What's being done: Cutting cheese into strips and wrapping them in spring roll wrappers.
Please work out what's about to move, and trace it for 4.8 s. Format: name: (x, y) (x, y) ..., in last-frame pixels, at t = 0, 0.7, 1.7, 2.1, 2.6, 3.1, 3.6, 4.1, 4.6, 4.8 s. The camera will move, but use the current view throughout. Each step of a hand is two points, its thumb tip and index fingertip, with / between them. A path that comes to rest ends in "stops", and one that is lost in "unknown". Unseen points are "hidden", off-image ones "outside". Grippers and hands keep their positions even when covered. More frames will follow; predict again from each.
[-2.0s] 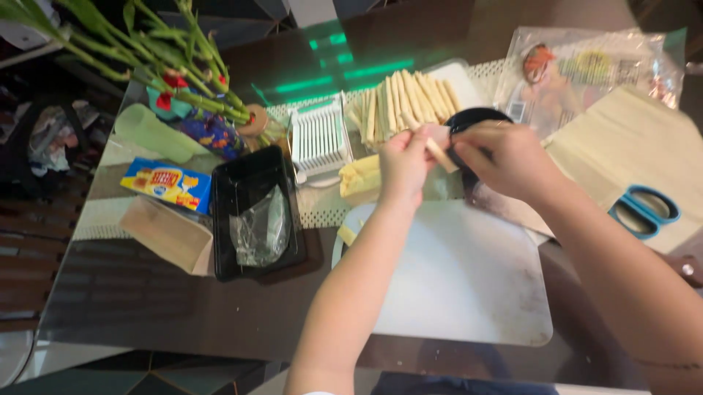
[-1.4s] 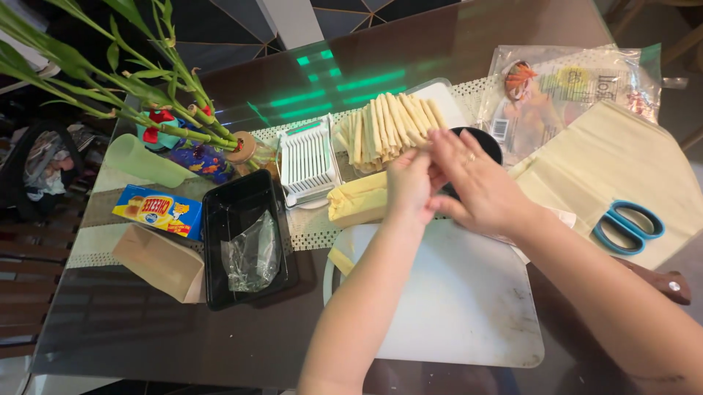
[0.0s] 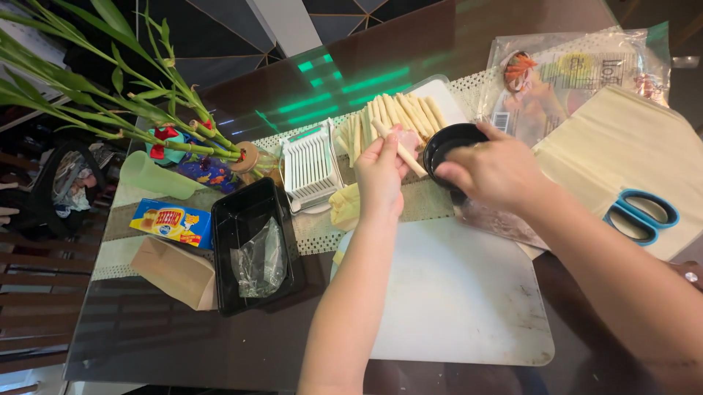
rolled spring roll: (400, 148) (398, 155) (386, 167) (384, 167) (353, 119) (359, 134) (355, 129) stops
thick cheese slice: (337, 260) (337, 260) (337, 260) (337, 260) (337, 260) (337, 260) (337, 260) (352, 273) (352, 268) (356, 265)
left hand: (390, 133)/(401, 124) (399, 146)/(401, 129) (391, 166)/(389, 154) (380, 173)/(388, 156) (354, 118)/(350, 112) (359, 133)/(352, 123) (361, 229)/(366, 230) (346, 266)/(355, 242) (356, 269)/(354, 256) (357, 265)/(356, 255)
right hand: (440, 172)/(449, 166) (412, 173)/(410, 156) (407, 175)/(404, 198) (405, 178)/(404, 204) (459, 135)/(444, 136) (470, 158)/(469, 142) (499, 262)/(495, 238) (373, 291)/(378, 259) (382, 271)/(378, 258) (381, 271)/(379, 257)

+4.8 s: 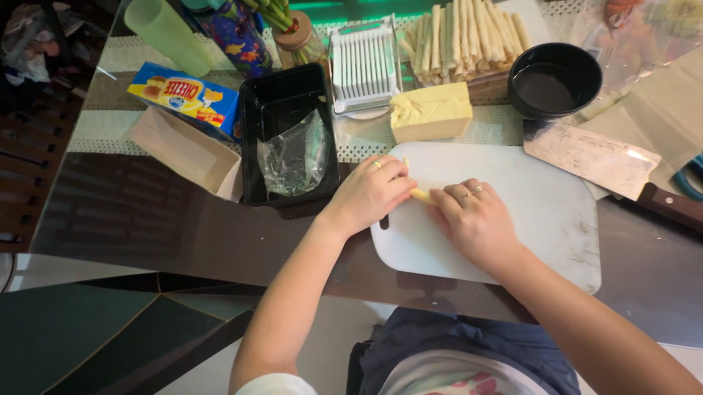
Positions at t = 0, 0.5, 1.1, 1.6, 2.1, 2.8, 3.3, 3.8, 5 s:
cleaver with wooden handle: (624, 174) (624, 174) (622, 179) (549, 194) (484, 202) stops
thick cheese slice: (421, 195) (456, 195) (458, 200) (434, 193) stops
left hand: (408, 198)/(412, 187) (439, 202)/(450, 183) (449, 194)/(448, 179) (423, 153)/(429, 146) (426, 151)/(425, 133) (425, 147)/(425, 135) stops
right hand: (434, 210)/(437, 194) (620, 215)/(637, 184) (655, 211)/(666, 193) (597, 243)/(599, 197) (529, 244)/(509, 193) (533, 238)/(510, 187) (537, 240)/(515, 189) (538, 239)/(514, 189) (540, 235)/(518, 188)

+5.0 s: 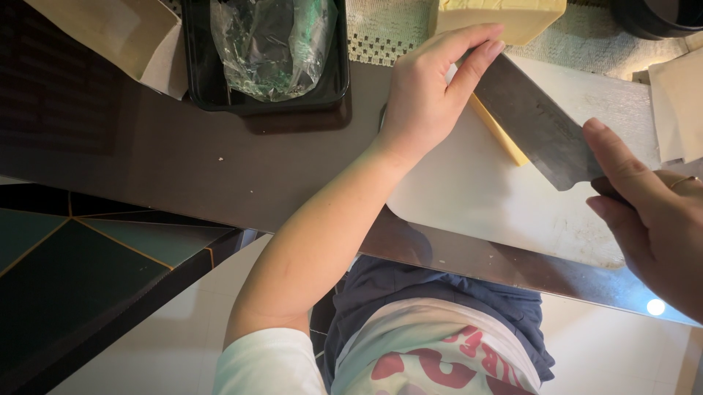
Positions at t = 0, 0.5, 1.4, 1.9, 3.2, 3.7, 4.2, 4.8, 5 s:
cleaver with wooden handle: (560, 146) (556, 146) (545, 146) (536, 139) (533, 117) (603, 85) (599, 107) (539, 151) (533, 148)
thin cheese strip: hidden hidden (495, 132) (486, 116) (472, 86) (456, 119) (477, 129) stops
left hand: (495, 48)/(496, 29) (495, 46)/(494, 32) (487, 51)/(472, 29) (468, 75)/(457, 70) (466, 83)/(466, 73) (455, 99)/(464, 90) (485, 115)/(473, 105) (454, 41)/outside (459, 44)/(461, 33)
right hand: (595, 198)/(591, 132) (587, 196)/(584, 132) (571, 201)/(579, 131) (558, 205)/(576, 128) (556, 188)/(580, 101) (613, 174)/(673, 81) (628, 182)/(666, 92) (586, 211)/(573, 144) (572, 203)/(567, 143)

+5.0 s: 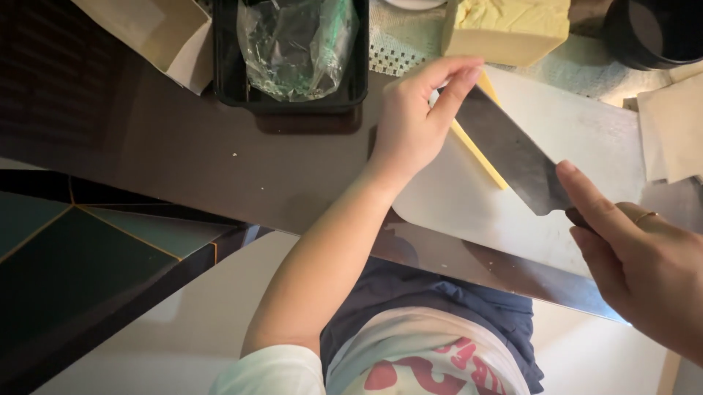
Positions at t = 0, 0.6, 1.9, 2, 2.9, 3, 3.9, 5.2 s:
cleaver with wooden handle: (536, 176) (541, 179) (539, 174) (539, 174) (534, 174) (536, 174) (530, 180) (566, 131)
left hand: (474, 74)/(475, 64) (437, 116)/(446, 97) (476, 78)/(478, 69) (477, 77)/(478, 68) (478, 78)/(476, 68) (478, 77)/(476, 67) (483, 82)/(481, 71) (474, 85)/(478, 53)
right hand: (570, 230)/(567, 173) (573, 233)/(573, 178) (575, 228)/(567, 170) (573, 227)/(568, 170) (579, 226)/(562, 172) (580, 226)/(561, 172) (570, 242)/(561, 184) (590, 216)/(627, 126)

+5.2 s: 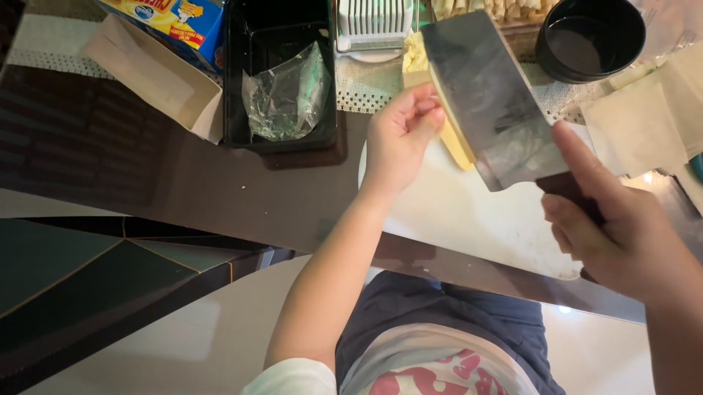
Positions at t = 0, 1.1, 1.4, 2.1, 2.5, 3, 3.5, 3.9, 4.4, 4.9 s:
cleaver with wooden handle: (514, 143) (458, 170) (450, 170) (505, 150) (526, 163) (568, 163) (563, 161) (523, 156) (525, 160) (529, 172)
thick cheese slice: (455, 144) (455, 144) (455, 144) (455, 144) (455, 144) (460, 164) (456, 139) (452, 128) stops
thin cheese strip: (451, 115) (422, 150) (412, 147) (410, 149) (425, 178) stops
left hand: (440, 116)/(438, 91) (372, 121)/(410, 114) (388, 131)/(412, 126) (428, 157)/(428, 118) (417, 131)/(428, 90) (456, 168)/(475, 160) (473, 181)/(478, 152) (442, 94)/(455, 65) (425, 121)/(426, 108) (436, 123)/(430, 118)
right hand: (552, 213)/(561, 133) (489, 224)/(477, 163) (482, 226)/(475, 164) (539, 214)/(535, 145) (563, 217)/(555, 161) (616, 229)/(612, 163) (607, 220)/(605, 161) (574, 212)/(559, 157) (573, 205)/(552, 157) (581, 214)/(561, 162)

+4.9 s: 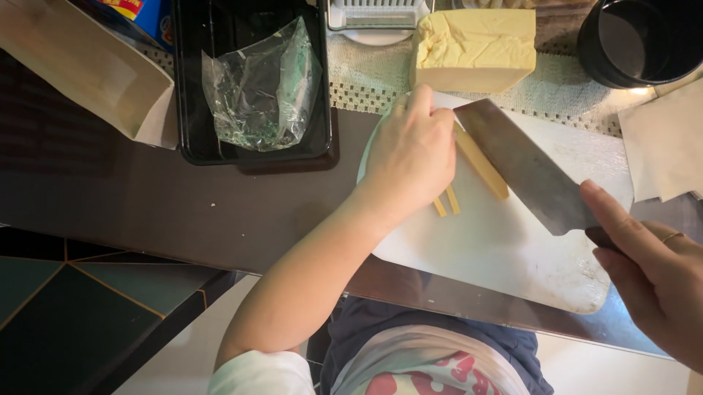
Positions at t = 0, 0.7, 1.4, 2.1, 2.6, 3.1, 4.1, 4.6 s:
cleaver with wooden handle: (549, 195) (545, 191) (542, 189) (533, 191) (527, 192) (522, 192) (519, 153) (612, 150)
thin cheese strip: hidden hidden hidden hidden hidden hidden (477, 128) (507, 151)
left hand: (448, 134)/(442, 127) (450, 109)/(474, 77) (449, 112)/(475, 76) (475, 101)/(467, 85) (482, 105)/(474, 87) (456, 107)/(452, 70) (436, 99)/(467, 93) (509, 128)/(514, 120)
right hand: (605, 250)/(590, 190) (593, 251)/(587, 192) (586, 248)/(577, 184) (570, 242)/(554, 184) (558, 246)/(554, 194) (552, 241)/(554, 176) (562, 240)/(549, 178) (637, 236)/(661, 172)

